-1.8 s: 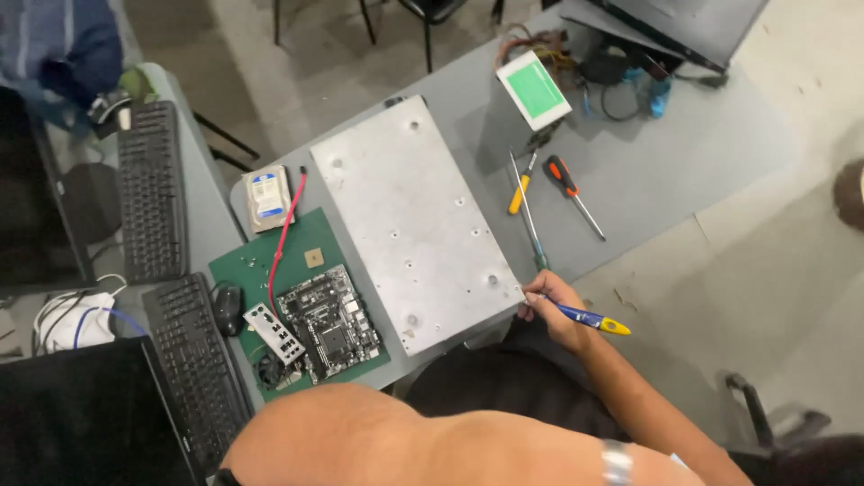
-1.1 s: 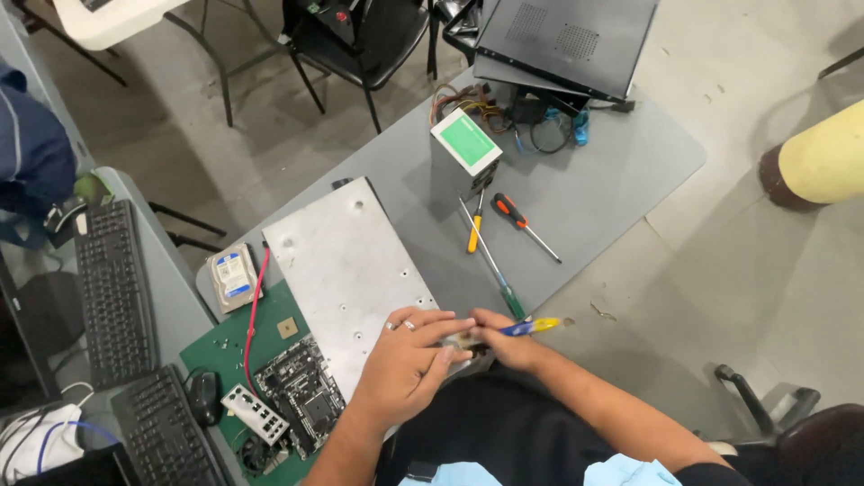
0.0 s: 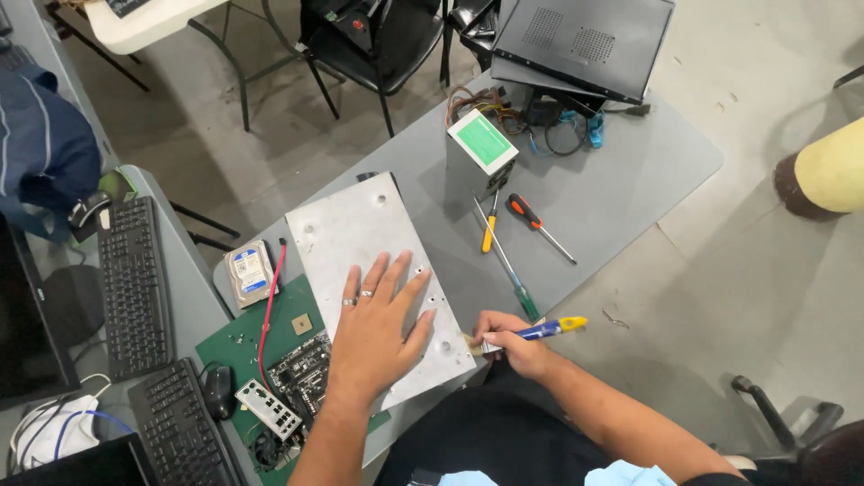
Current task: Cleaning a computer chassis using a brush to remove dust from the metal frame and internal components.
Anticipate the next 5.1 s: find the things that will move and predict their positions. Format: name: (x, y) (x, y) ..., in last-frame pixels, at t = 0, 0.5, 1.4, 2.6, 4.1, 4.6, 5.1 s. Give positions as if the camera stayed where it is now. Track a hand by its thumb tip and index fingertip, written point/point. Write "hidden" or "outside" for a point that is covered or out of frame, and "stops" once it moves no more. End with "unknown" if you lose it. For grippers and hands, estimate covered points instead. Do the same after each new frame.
blue and yellow paintbrush: (528, 333) (541, 342) (511, 342) (526, 335) (497, 340) stops
left hand: (434, 314)/(428, 275) (435, 313)/(428, 275) (434, 310)/(427, 277) (433, 314)/(424, 281) (360, 287)/(363, 282) (378, 288)/(377, 288) (382, 291)/(381, 291)
right hand: (483, 336)/(475, 344) (488, 344)/(498, 338) (473, 330)/(459, 335) (478, 338)/(466, 344) (463, 331)/(466, 347) (466, 337)/(463, 350) (467, 345)/(474, 362)

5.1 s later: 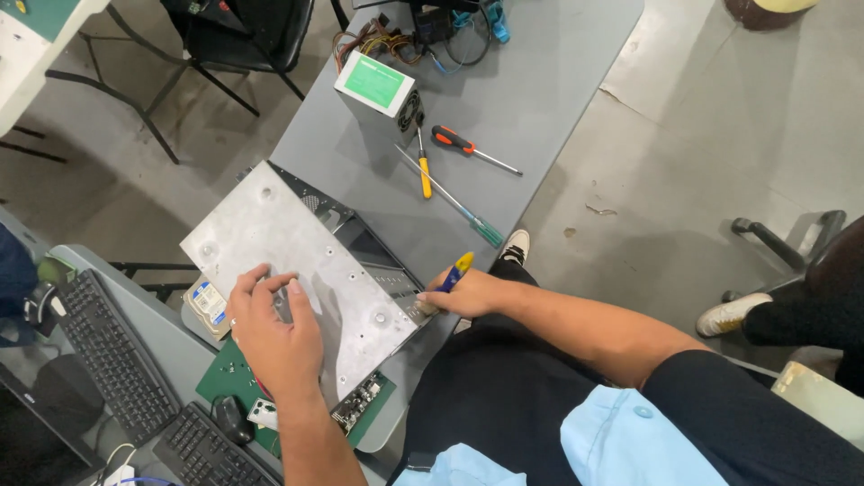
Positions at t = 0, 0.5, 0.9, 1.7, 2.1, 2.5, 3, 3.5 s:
blue and yellow paintbrush: (448, 281) (437, 290) (476, 288) (455, 292) (451, 293) (452, 295) (470, 285) (458, 281)
left hand: (292, 284)/(295, 283) (293, 283)/(294, 284) (295, 280)/(295, 282) (321, 301)/(304, 275) (307, 295)/(299, 278) (312, 292)/(301, 276) stops

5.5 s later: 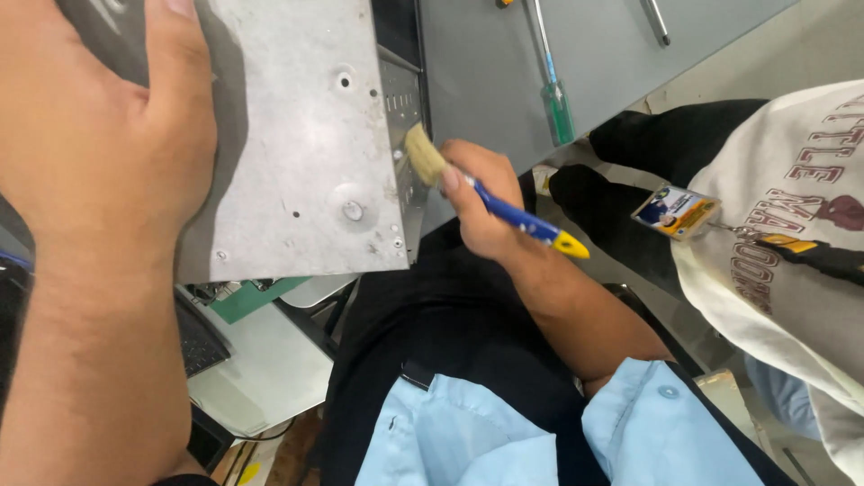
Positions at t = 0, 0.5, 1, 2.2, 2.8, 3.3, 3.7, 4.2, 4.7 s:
silver metal computer chassis: hidden (251, 70) (250, 64) (238, 19) (224, 5) (218, 20) outside outside outside
blue and yellow paintbrush: (494, 203) (473, 132) (474, 116) (474, 125) (496, 135) (499, 187) (461, 159) (488, 180) (492, 159)
right hand: (445, 167)/(444, 193) (421, 106)/(422, 141) (430, 81)/(421, 113) (420, 73)/(438, 111) (402, 82)/(446, 120) (398, 136)/(419, 177) (424, 146)/(416, 170) (424, 165)/(418, 193) (418, 150)/(411, 175)

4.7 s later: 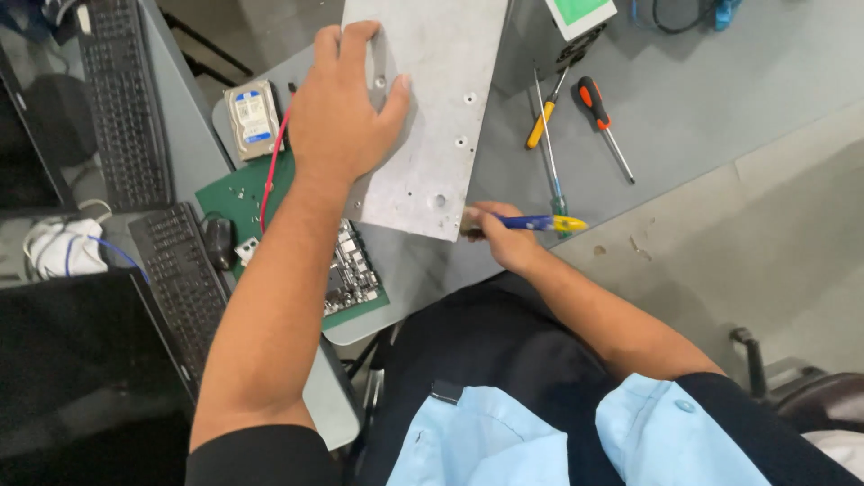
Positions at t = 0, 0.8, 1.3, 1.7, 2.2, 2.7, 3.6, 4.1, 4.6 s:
silver metal computer chassis: (425, 101) (434, 138) (453, 142) (452, 134) (453, 137) (446, 144) (419, 212) (433, 206) (448, 210)
blue and yellow paintbrush: (520, 223) (584, 182) (626, 264) (577, 61) (591, 42) (594, 224) (582, 214) (629, 82) (572, 202)
left hand: (402, 82)/(374, 34) (415, 122)/(329, 93) (392, 135)/(355, 121) (394, 132)/(364, 122) (399, 131)/(363, 122) (377, 116)/(377, 151) (302, 199)/(343, 238) (305, 280)/(343, 303) (309, 274)/(336, 296)
right hand: (475, 211)/(466, 229) (520, 175)/(518, 202) (559, 270)/(526, 249) (510, 64)/(477, 76) (536, 30)/(494, 19) (557, 213)/(533, 220) (558, 197)/(543, 197) (587, 107)/(583, 124) (570, 196)/(565, 206)

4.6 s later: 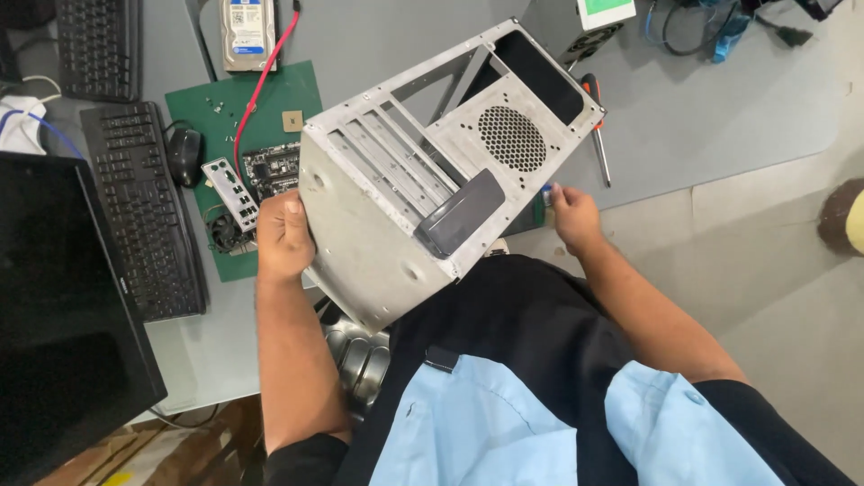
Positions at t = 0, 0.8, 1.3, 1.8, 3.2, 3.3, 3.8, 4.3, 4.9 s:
silver metal computer chassis: (439, 169) (463, 173) (455, 170) (366, 168) (373, 171) (371, 167) (380, 173) (420, 189) (472, 274)
blue and yellow paintbrush: (551, 193) (554, 210) (584, 184) (595, 210) (543, 81) (533, 147) (546, 205) (610, 229) (550, 234)
left hand: (287, 200)/(309, 231) (311, 194)/(323, 229) (306, 199)/(321, 233) (233, 220)/(274, 246) (237, 216)/(309, 236) (238, 214)/(309, 234) (259, 212)/(302, 222) (330, 182)/(345, 213) (473, 186)/(455, 221)
right hand: (551, 187)/(544, 196) (544, 209)/(537, 219) (577, 206)/(561, 229) (559, 187)/(550, 173) (520, 70)/(525, 64) (510, 136)/(518, 131) (516, 208)/(514, 202) (582, 205)/(581, 148) (503, 228)/(487, 183)

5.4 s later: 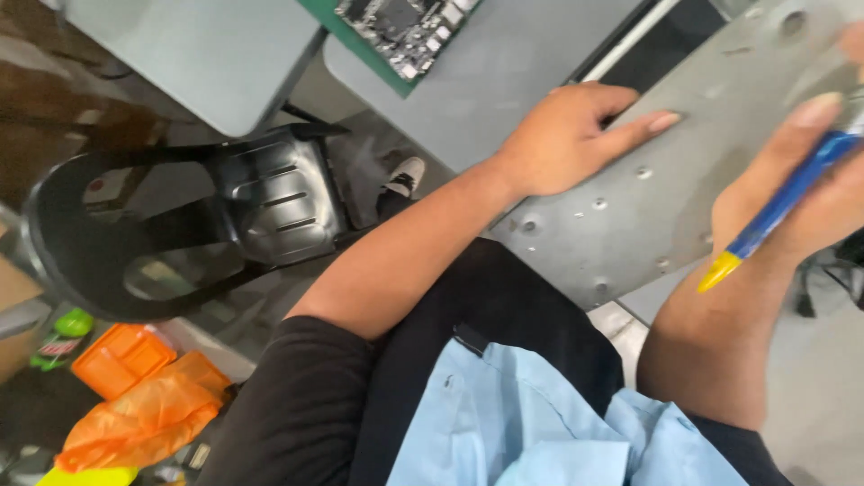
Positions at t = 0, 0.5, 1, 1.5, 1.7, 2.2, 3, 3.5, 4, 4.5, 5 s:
silver metal computer chassis: (682, 149) (718, 64) outside (692, 25) (688, 27) (652, 52) (639, 48) (656, 42) (670, 45) (664, 49) (655, 47)
blue and yellow paintbrush: (797, 189) (862, 248) (638, 294) (608, 263) (605, 262) (518, 250) (508, 178) (561, 202) (604, 221) (657, 218) (635, 223)
left hand: (671, 116)/(594, 131) (675, 69)/(608, 103) (651, 48)/(648, 38) (572, 138)/(599, 95) (597, 139)/(616, 113) (592, 192)/(609, 159) (623, 63)/outside (627, 58)/outside (643, 39)/outside (630, 54)/outside (624, 58)/outside
right hand: (820, 107)/(823, 114) outside (660, 255)/(675, 242) (629, 223)/(622, 216) (632, 238)/(627, 219) (522, 225)/(519, 223) (510, 156)/(501, 162) (566, 177)/(556, 176) (609, 211)/(602, 193) (682, 182)/(667, 155) (654, 189)/(643, 164)

